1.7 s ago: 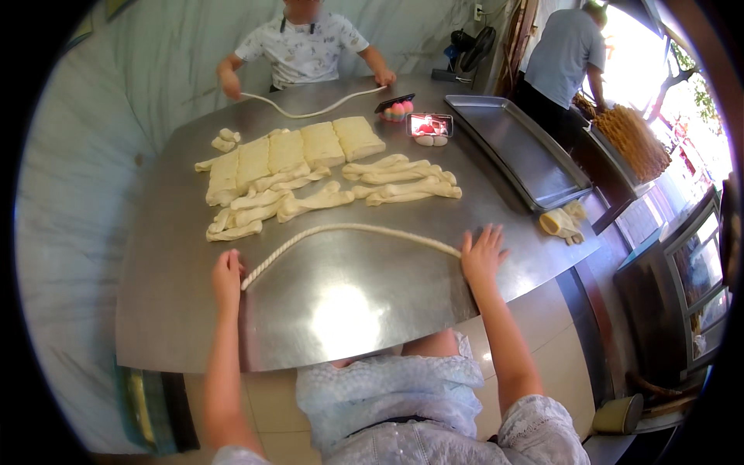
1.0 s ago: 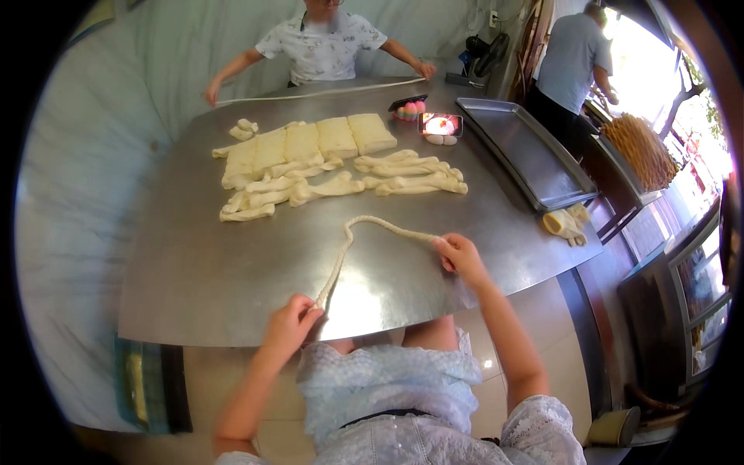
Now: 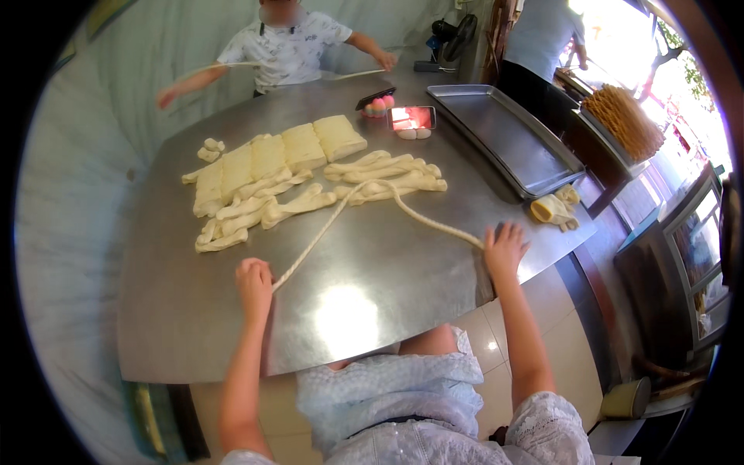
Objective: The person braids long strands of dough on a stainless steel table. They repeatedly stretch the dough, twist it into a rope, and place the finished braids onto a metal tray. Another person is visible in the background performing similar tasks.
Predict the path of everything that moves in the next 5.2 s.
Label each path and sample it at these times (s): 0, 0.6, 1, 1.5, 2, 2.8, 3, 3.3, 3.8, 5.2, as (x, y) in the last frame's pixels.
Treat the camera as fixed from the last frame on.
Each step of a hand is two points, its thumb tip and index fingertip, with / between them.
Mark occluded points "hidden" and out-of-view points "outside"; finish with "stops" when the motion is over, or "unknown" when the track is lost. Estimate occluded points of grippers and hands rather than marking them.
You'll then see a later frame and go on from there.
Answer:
long twisted dough rope: (378, 181) (351, 203) (362, 213) (346, 292) (341, 304) (325, 207) (338, 221) (341, 217) (332, 238) (358, 182)
left hand: (270, 272)/(265, 265) (232, 291)/(225, 281) (233, 269)/(222, 267) (189, 347)/(190, 342) (322, 311)/(316, 306) (204, 298)/(201, 287) (214, 302)/(212, 300) (219, 295)/(206, 288) (246, 369)/(237, 361) (265, 352)/(254, 337)
right hand: (486, 239)/(504, 225) (485, 263)/(485, 246) (510, 225)/(520, 217) (488, 256)/(484, 249) (392, 304)/(386, 291) (488, 252)/(492, 230) (469, 275)/(479, 256) (484, 230)/(492, 217) (485, 272)/(487, 267) (477, 272)/(482, 256)

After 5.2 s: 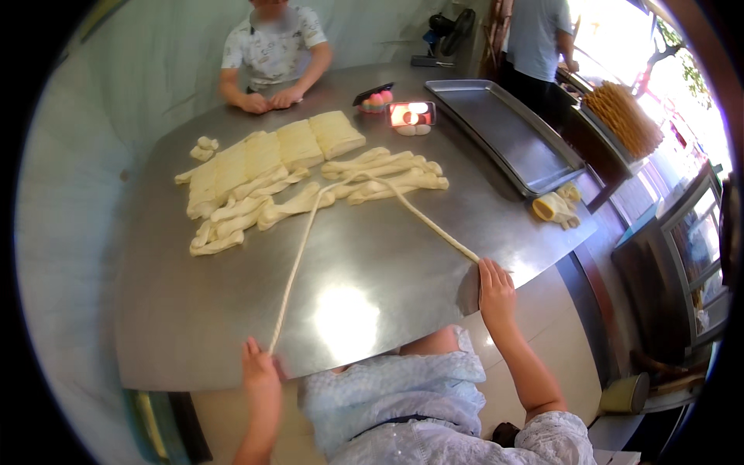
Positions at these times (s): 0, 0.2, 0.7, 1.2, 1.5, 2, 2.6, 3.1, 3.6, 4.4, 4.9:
long twisted dough rope: (360, 176) (361, 177) (374, 177) (353, 181) (356, 180) (350, 190) (359, 187) (339, 351) (353, 363) (341, 283) (345, 266)
left hand: (264, 354)/(252, 338) (218, 317)/(210, 308) (212, 308)/(201, 294) (204, 326)/(195, 315) (208, 311)/(198, 299) (204, 330)/(195, 323) (237, 360)/(223, 344) (94, 335)/(98, 333) (155, 319)/(153, 310) (292, 319)/(294, 308) (270, 272)/(267, 268)
right hand: (482, 270)/(488, 254) (493, 255)/(492, 239) (516, 236)/(530, 225) (502, 266)/(502, 251) (535, 240)/(545, 228) (526, 266)/(524, 253) (537, 267)/(538, 258) (591, 205)/(592, 203) (623, 174)/(621, 169) (404, 286)/(402, 281) (424, 250)/(426, 242)

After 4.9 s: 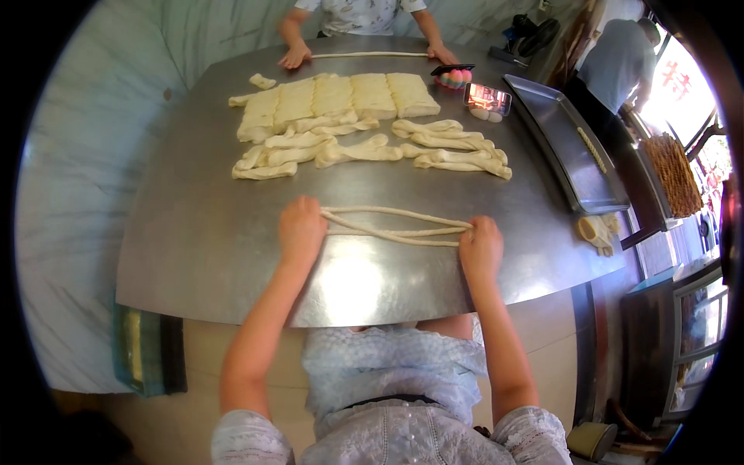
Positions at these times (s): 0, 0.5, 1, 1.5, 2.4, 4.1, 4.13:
long twisted dough rope: (393, 228) (365, 225) (344, 255) (339, 273) (426, 309) (590, 162) (590, 162)
dough strip: (360, 152) (360, 152) (360, 152) (360, 152) (360, 152) (384, 143) (392, 137)
left hand: (312, 215)/(311, 210) (262, 202)/(264, 196) (261, 229)/(263, 222) (259, 246)/(267, 238) (362, 329)/(357, 305) (365, 128)/(362, 122) (374, 121)/(372, 116)
right hand: (472, 232)/(476, 226) (474, 244)/(467, 229) (447, 329)/(440, 307) (401, 294)/(407, 280) (483, 296)/(487, 285) (518, 242)/(523, 228) (519, 243)/(524, 228)

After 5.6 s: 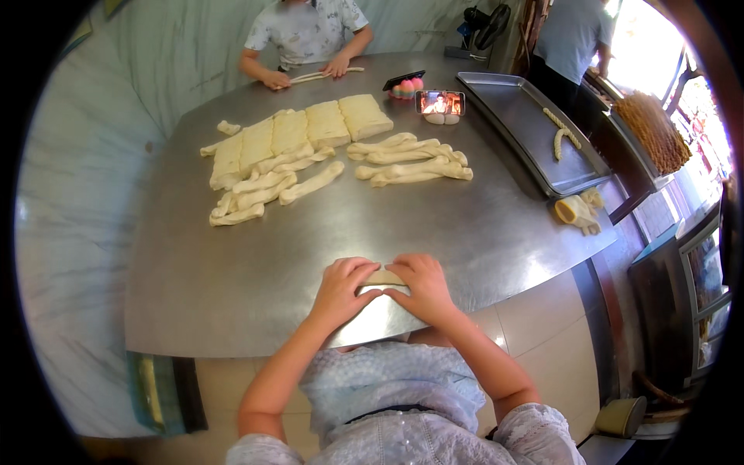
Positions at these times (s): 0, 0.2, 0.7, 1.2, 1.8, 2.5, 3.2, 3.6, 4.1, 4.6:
dough strip: (381, 277) (383, 277) (386, 279) (372, 277) (368, 251) (371, 298) (367, 307) (357, 284) (352, 262) (351, 254)
left hand: (376, 292)/(375, 270) (374, 285)/(376, 272) (339, 294)/(342, 280) (310, 293)/(310, 270) (374, 261)/(363, 229) (320, 327)/(306, 299) (251, 317)/(237, 299) (236, 295)/(225, 275) (219, 266)/(209, 250) (208, 254)/(196, 242)
right hand: (396, 286)/(394, 268) (397, 283)/(394, 271) (438, 281)/(433, 269) (434, 276)/(431, 253) (365, 265)/(363, 236) (415, 299)/(424, 269) (462, 278)/(492, 254) (467, 261)/(491, 233) (466, 224)/(485, 197) (468, 208)/(488, 182)

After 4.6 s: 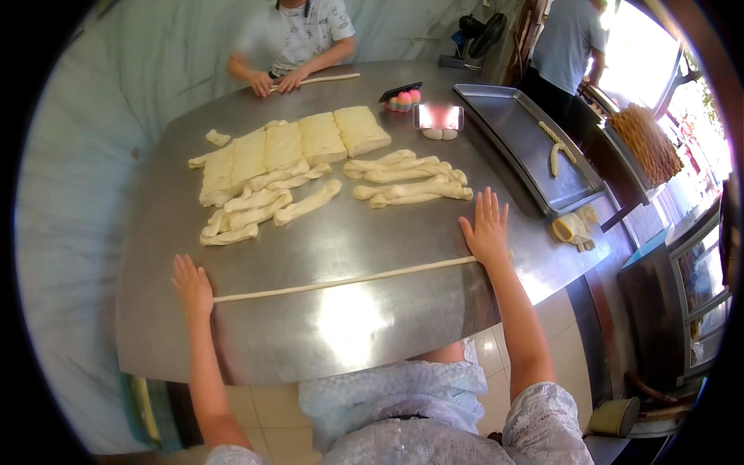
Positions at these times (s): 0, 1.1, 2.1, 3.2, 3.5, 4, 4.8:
dough strip: (349, 280) (357, 329) (304, 316) (351, 306) (357, 296) (355, 289) (367, 281)
left hand: (199, 278)/(185, 264) (229, 369)/(222, 358) (140, 283)/(140, 276) (244, 301)/(236, 290) (274, 319)/(273, 294) (284, 310)/(276, 288) (290, 309)/(276, 284)
right hand: (464, 228)/(483, 202) (494, 308)/(498, 295) (479, 295)/(475, 283) (442, 274)/(442, 267) (428, 283)/(427, 268) (430, 295)/(427, 282) (439, 292)/(436, 276)

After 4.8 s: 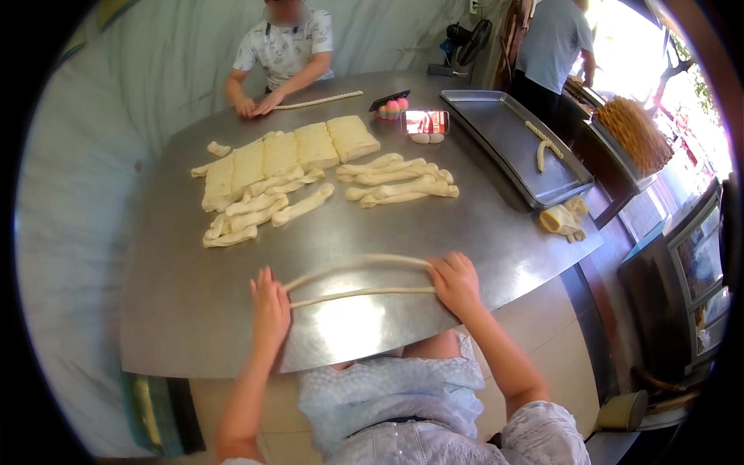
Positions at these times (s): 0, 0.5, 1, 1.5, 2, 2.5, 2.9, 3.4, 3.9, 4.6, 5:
dough strip: (360, 276) (359, 269) (362, 275) (366, 288) (364, 313) (363, 308) (363, 310) (366, 289) (367, 274) (355, 314) (358, 319)
left hand: (288, 304)/(274, 280) (298, 296)/(285, 273) (307, 310)/(305, 288) (324, 333)/(322, 314) (330, 340)/(325, 318) (338, 323)/(332, 299) (343, 325)/(338, 301) (349, 300)/(346, 278) (356, 282)/(353, 256) (368, 323)/(363, 296) (375, 338)/(372, 310)
right hand: (431, 285)/(427, 269) (424, 279)/(422, 265) (424, 289)/(420, 273) (428, 301)/(425, 288) (432, 311)/(429, 295) (434, 303)/(433, 287) (434, 307)/(429, 297) (432, 295)/(425, 279) (429, 282)/(422, 268) (434, 306)/(425, 293) (436, 308)/(426, 294)

